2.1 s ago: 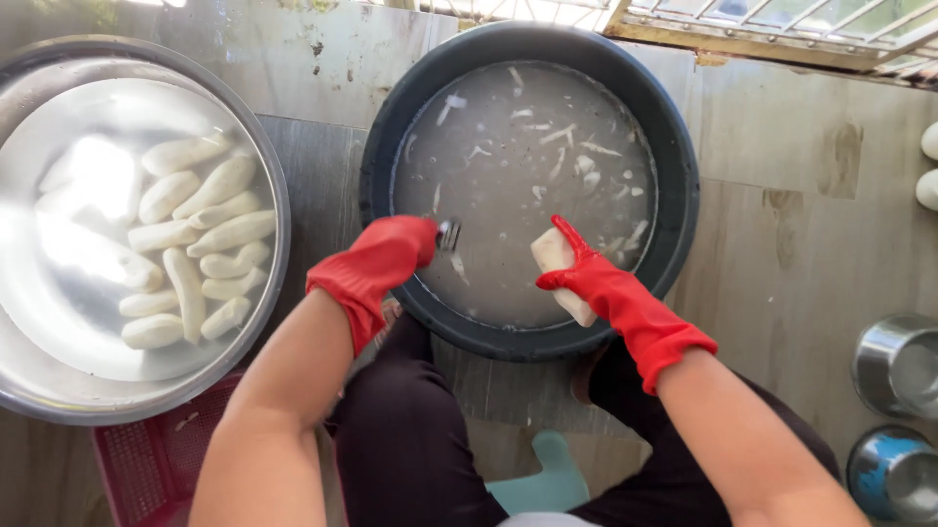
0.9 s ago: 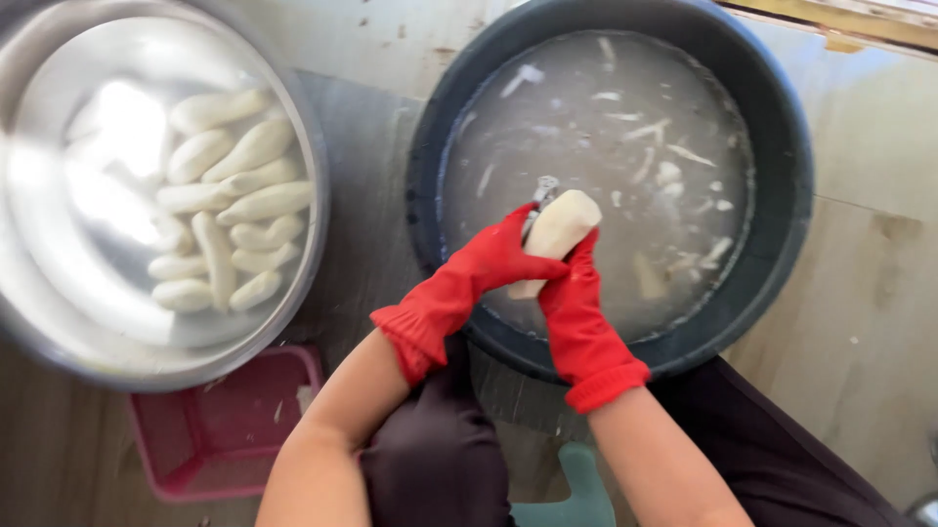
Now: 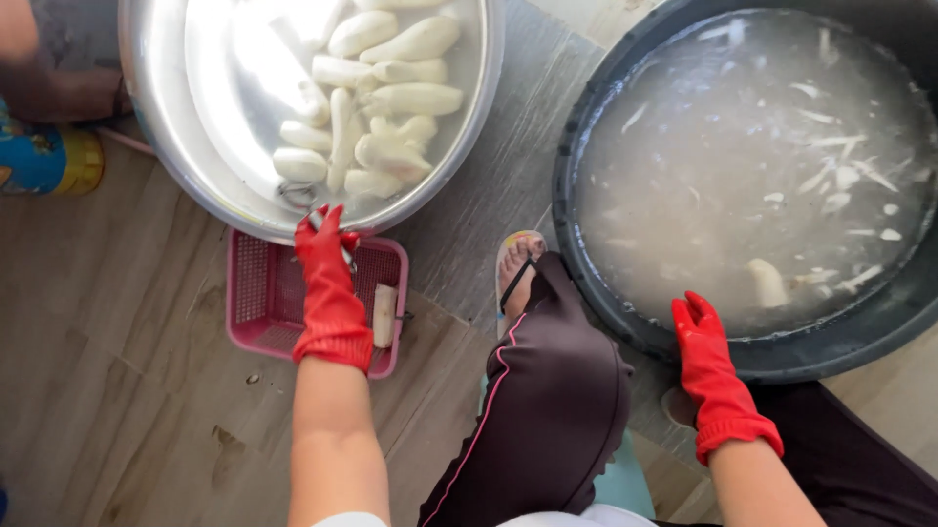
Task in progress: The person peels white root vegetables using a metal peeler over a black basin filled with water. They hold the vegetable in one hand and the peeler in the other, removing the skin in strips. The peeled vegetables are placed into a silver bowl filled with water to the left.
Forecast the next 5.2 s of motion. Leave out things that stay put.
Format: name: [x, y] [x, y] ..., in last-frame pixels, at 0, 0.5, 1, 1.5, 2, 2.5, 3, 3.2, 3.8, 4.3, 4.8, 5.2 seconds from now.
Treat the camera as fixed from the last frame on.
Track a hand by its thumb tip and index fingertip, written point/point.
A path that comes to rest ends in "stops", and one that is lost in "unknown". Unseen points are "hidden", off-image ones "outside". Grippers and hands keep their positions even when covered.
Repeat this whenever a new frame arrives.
metal peeler: [308, 209] [376, 292] [363, 295] [601, 199] [712, 171] [690, 130] [882, 210] [901, 206] [891, 191] [851, 245] [860, 259] [872, 213]
white root vegetable: [384, 315] [388, 296] [379, 322] [628, 228] [676, 246] [707, 246] outside outside outside outside outside outside
left hand: [346, 206]/[330, 208] [399, 305]/[387, 304] [386, 314]/[369, 311] [622, 257]/[601, 200] [707, 192]/[689, 173] [693, 162]/[666, 154] [873, 196]/[813, 205] [881, 180]/[828, 208] [835, 204]/[829, 203] [786, 197]/[817, 208] [801, 186]/[836, 205] [831, 202]/[838, 175]
right hand: [676, 302]/[690, 293] [673, 305]/[687, 292] [685, 310]/[693, 296] [681, 236]/[658, 225] [666, 217]/[656, 215] [692, 224]/[680, 230] [870, 304]/[886, 213] [927, 351]/[924, 242] outside outside outside/[918, 267] outside

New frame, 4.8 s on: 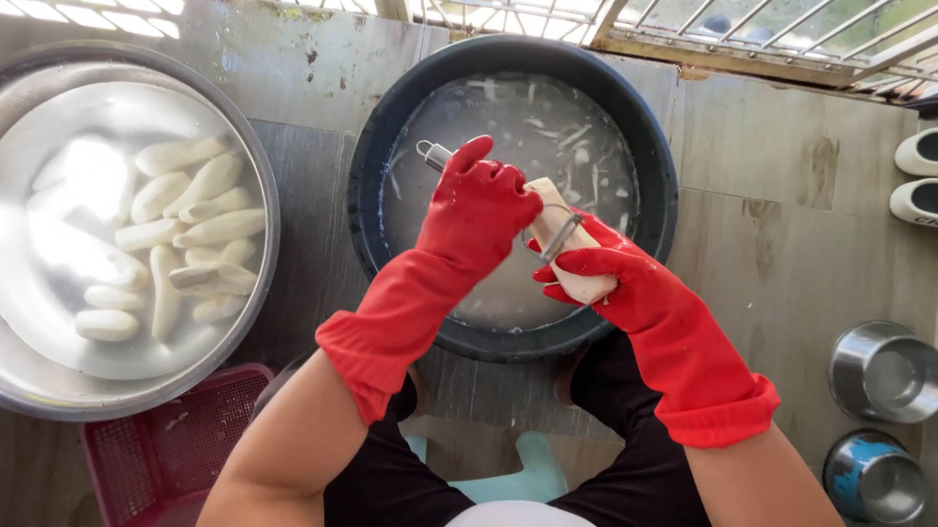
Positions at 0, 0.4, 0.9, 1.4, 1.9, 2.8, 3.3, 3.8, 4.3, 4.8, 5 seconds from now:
metal peeler: [545, 230] [521, 200] [536, 224] [533, 221] [491, 164] [479, 141] [508, 188] [504, 178] [529, 217] [510, 198] [519, 195]
white root vegetable: [567, 243] [573, 241] [578, 233] [571, 234] [573, 234] [569, 241] [573, 254] [580, 262] [582, 266] [577, 264] [573, 262]
left hand: [490, 197]/[504, 203] [495, 203]/[486, 185] [417, 151]/[441, 157] [469, 185]/[460, 147] [475, 185]/[478, 175] [448, 173]/[455, 153] [477, 201]/[482, 204] [454, 174]/[466, 180] [483, 187]/[489, 187] [473, 191]/[476, 188] [474, 182]/[480, 176]
right hand: [565, 257]/[546, 225] [582, 248]/[562, 225] [602, 218]/[562, 233] [596, 220]/[544, 226] [603, 218]/[546, 230] [592, 215]/[551, 243] [577, 222]/[554, 238] [586, 226]/[555, 260] [578, 230]/[555, 263] [589, 232]/[562, 242] [594, 225]/[549, 247]

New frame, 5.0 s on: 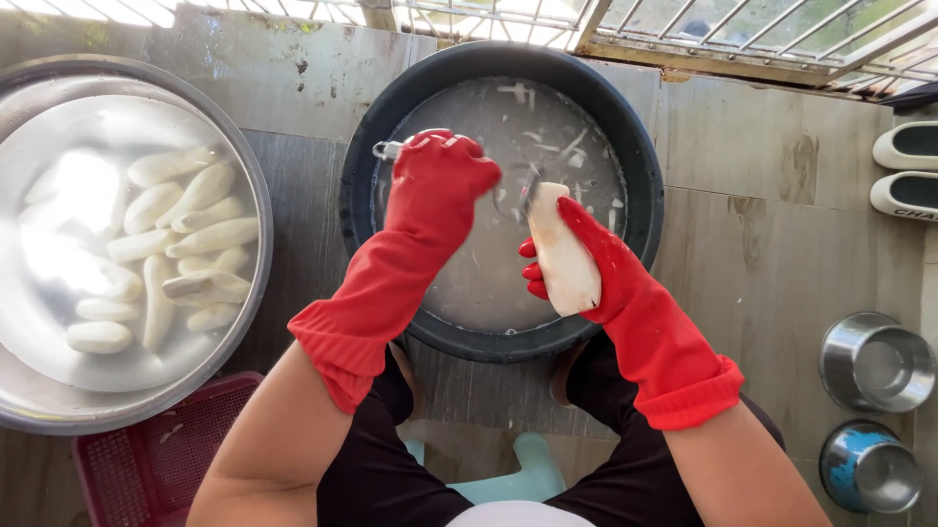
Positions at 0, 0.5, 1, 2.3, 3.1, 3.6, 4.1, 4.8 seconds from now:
metal peeler: [509, 187] [489, 174] [467, 149] [542, 249] [545, 235] [504, 194] [486, 182] [516, 190]
left hand: [464, 175]/[470, 170] [440, 166]/[459, 168] [431, 180]/[448, 174] [507, 190]/[509, 194] [484, 211]/[499, 212] [446, 187]/[465, 187] [429, 187]/[445, 186] [468, 194]/[475, 193]
right hand: [582, 214]/[539, 236] [573, 200]/[528, 225] [574, 197]/[525, 246] [577, 211]/[538, 262] [583, 217]/[543, 253] [584, 222]/[543, 257] [593, 216]/[550, 251] [595, 204]/[554, 232]

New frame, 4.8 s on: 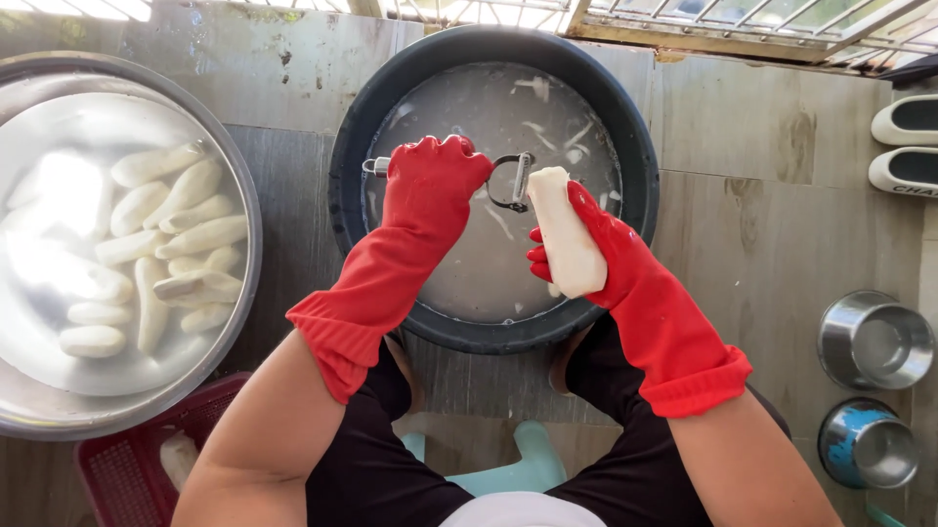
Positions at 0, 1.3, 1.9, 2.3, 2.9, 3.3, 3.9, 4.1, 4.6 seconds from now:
metal peeler: [503, 181] [492, 183] [474, 154] [558, 175] [539, 236] [572, 210] [557, 218] [553, 207] [562, 200]
white root vegetable: [566, 233] [580, 244] [589, 231] [605, 163] [636, 168] [619, 168] [627, 171] [635, 173] [658, 170]
left hand: [454, 187]/[461, 186] [463, 166]/[464, 172] [437, 173]/[441, 173] [555, 207]/[539, 208] [541, 237]/[526, 243] [554, 243]/[556, 229] [540, 240]/[536, 243] [533, 237]/[529, 239] [530, 242]/[532, 233]
right hand: [584, 194]/[543, 224] [598, 198]/[559, 221] [607, 183]/[569, 198] [628, 147]/[594, 147] [680, 131]/[628, 107] [661, 133]/[608, 109] [674, 135]/[634, 118] [671, 153]/[642, 132] [699, 171]/[674, 135]

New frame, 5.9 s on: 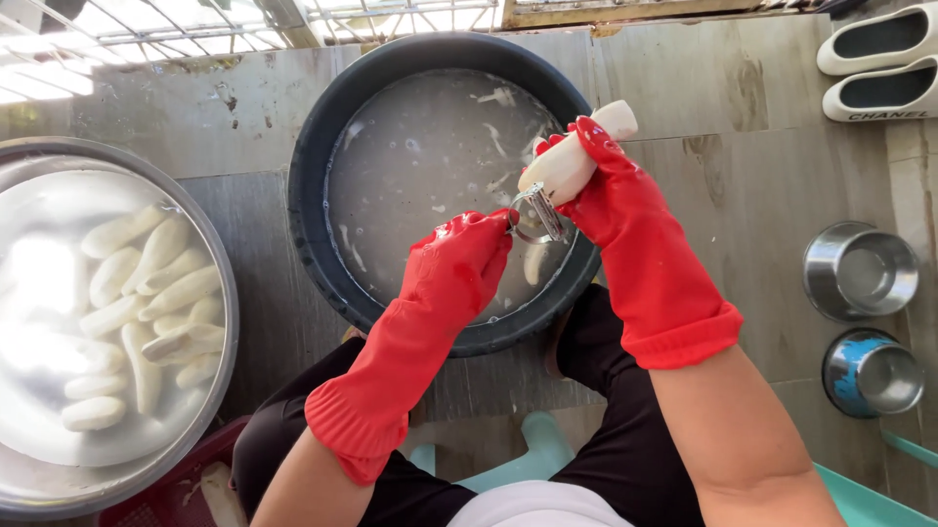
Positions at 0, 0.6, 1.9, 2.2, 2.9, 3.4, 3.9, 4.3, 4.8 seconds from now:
metal peeler: [529, 220] [497, 227] [549, 229] [491, 220] [535, 203] [511, 203] [486, 223] [521, 202] [536, 208]
white root vegetable: [573, 158] [616, 158] [594, 176] [604, 175] [585, 160] [578, 156] [598, 146] [564, 165] [580, 160]
left hand: [509, 236]/[505, 235] [494, 248]/[485, 253] [518, 246]/[511, 251] [470, 244]/[469, 250] [517, 224]/[519, 225] [493, 227]/[498, 231] [483, 227]/[480, 238] [489, 242]/[495, 247] [499, 243]/[501, 240]
right hand: [587, 124]/[568, 129] [647, 121]/[617, 121] [622, 142]/[587, 136] [633, 137]/[610, 136] [622, 148]/[586, 130] [598, 122]/[570, 112] [616, 118]/[590, 101] [583, 142]/[575, 130] [601, 144]/[592, 133]

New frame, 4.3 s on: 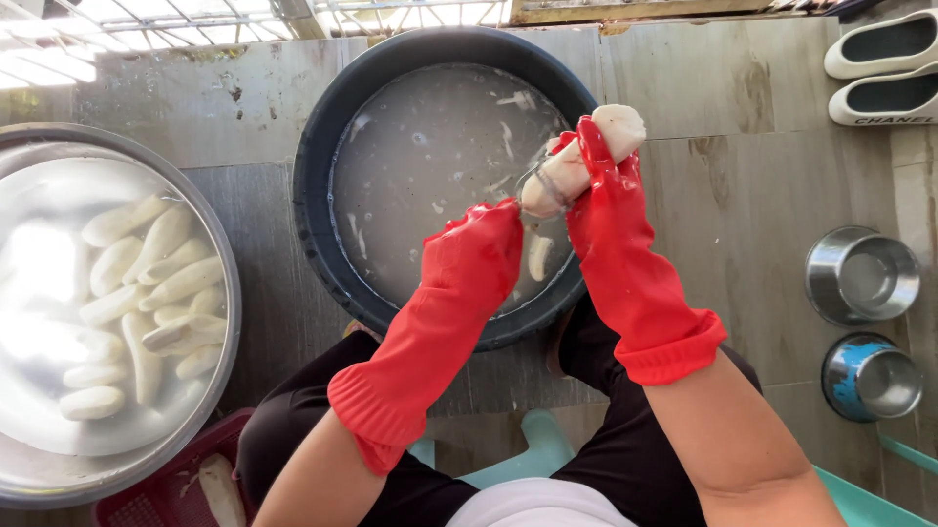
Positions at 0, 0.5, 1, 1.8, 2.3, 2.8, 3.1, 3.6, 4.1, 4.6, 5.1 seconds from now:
metal peeler: [533, 198] [550, 203] [519, 203] [481, 163] [494, 185] [493, 181] [498, 171] [495, 187] [496, 185] [492, 183] [500, 172]
white root vegetable: [579, 161] [596, 156] [611, 157] [554, 156] [549, 140] [541, 144] [541, 143] [544, 146] [535, 149] [541, 139] [533, 147]
left hand: [501, 237]/[506, 242] [511, 238]/[513, 235] [485, 242]/[488, 238] [477, 194]/[474, 176] [485, 218]/[487, 198] [481, 215]/[485, 202] [490, 209]/[489, 190] [483, 225]/[486, 197] [485, 220]/[486, 203] [493, 203]/[503, 192] [489, 209]/[487, 192]
right hand: [600, 137]/[592, 126] [619, 140]/[610, 129] [643, 125]/[633, 126] [545, 171]/[539, 140] [506, 199]/[541, 127] [510, 200]/[537, 142] [511, 202]/[527, 163] [497, 205]/[530, 148] [502, 197]/[532, 140] [500, 191]/[532, 132] [499, 186]/[527, 137]

